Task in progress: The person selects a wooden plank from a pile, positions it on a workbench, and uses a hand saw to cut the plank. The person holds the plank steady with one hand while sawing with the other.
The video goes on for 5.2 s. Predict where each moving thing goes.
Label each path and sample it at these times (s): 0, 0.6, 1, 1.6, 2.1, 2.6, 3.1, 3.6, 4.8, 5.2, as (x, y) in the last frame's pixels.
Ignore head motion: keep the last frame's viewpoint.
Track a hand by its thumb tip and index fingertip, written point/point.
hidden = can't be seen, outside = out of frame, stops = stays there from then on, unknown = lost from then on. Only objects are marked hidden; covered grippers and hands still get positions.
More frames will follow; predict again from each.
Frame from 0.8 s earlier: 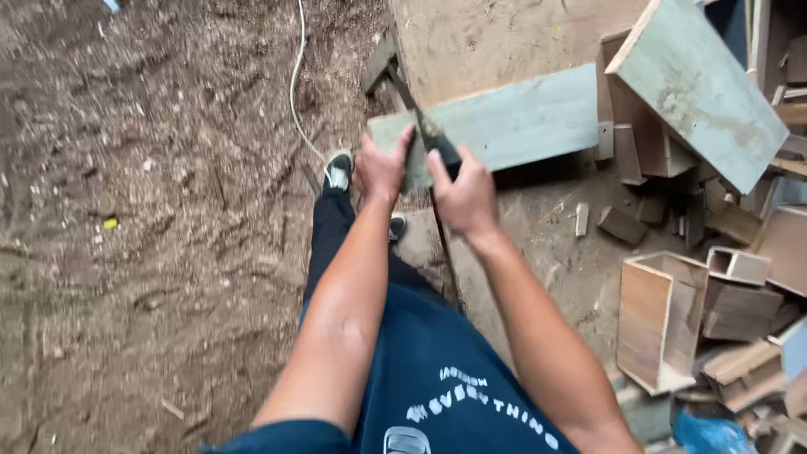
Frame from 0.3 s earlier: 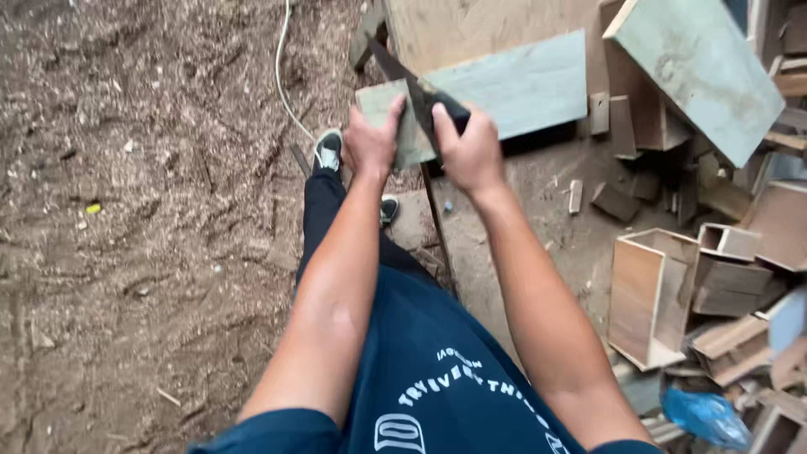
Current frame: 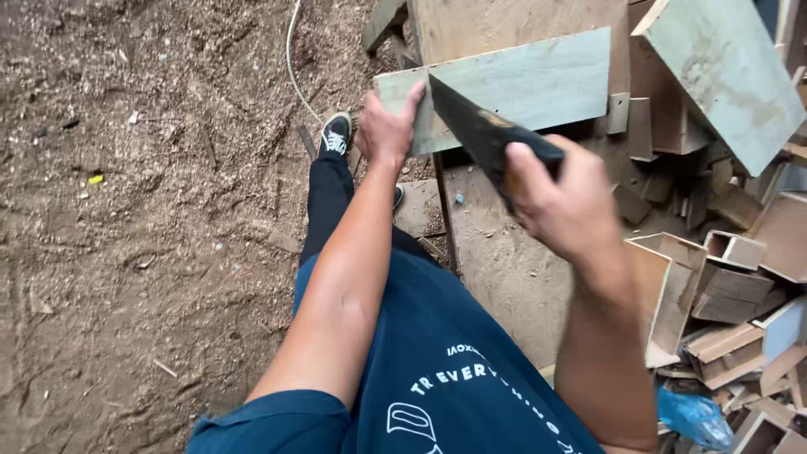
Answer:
hand saw with black handle: (485, 136) (490, 135) (456, 105) (463, 105) (466, 106) (464, 99) (460, 95) (491, 135) (472, 116) (442, 64)
pale green wooden plank: (494, 88) (495, 85) (491, 84) (494, 79) (504, 74) (505, 64) (503, 65) (502, 67) (501, 61) (511, 65)
left hand: (422, 86)/(384, 98) (423, 85)/(384, 96) (421, 85)/(380, 89) (422, 78)/(384, 89) (424, 88)/(389, 79) (421, 86)/(399, 82) (424, 82)/(398, 80) (422, 80)/(393, 80) (419, 75)/(386, 82) (422, 76)/(391, 75)
right hand: (519, 156)/(519, 179) (517, 144)/(517, 170) (482, 107)/(479, 128) (491, 100)/(489, 124) (494, 109)/(492, 118) (488, 110)/(487, 113) (491, 109)/(490, 110) (532, 171)/(523, 180) (508, 139)/(504, 151) (452, 118)/(458, 123)

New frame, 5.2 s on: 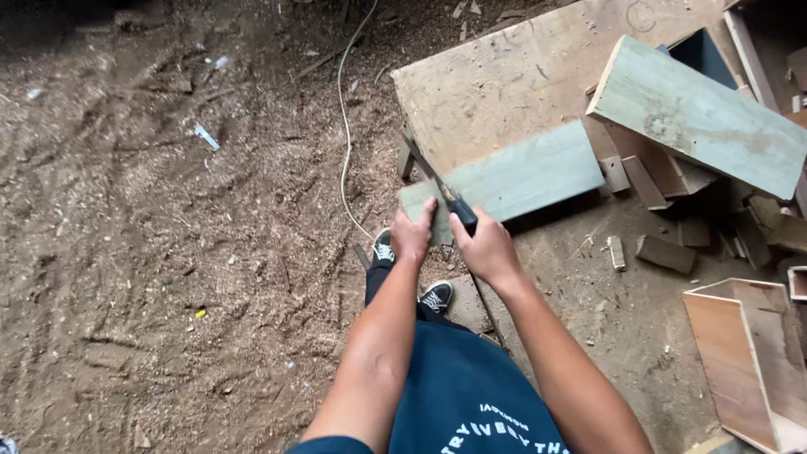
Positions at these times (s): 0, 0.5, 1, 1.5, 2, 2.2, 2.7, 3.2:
hand saw with black handle: (443, 189) (448, 201) (482, 230) (481, 243) (480, 277) stops
pale green wooden plank: (503, 182) (503, 188) (506, 180) (500, 195) (499, 198) (496, 201) (501, 193) (516, 209)
left hand: (431, 200)/(411, 206) (433, 204)/(413, 215) (433, 199)/(411, 205) (435, 209)/(411, 218) (438, 215)/(418, 219) (438, 218)/(417, 222) (434, 215)/(416, 216) (365, 246)/(366, 254)
right hand: (453, 221)/(462, 225) (463, 229)/(473, 229) (505, 261)/(508, 270) (513, 276)/(515, 284) (626, 341)/(622, 348) (635, 404)/(652, 410) (571, 367)/(563, 372) (494, 351)/(488, 351)

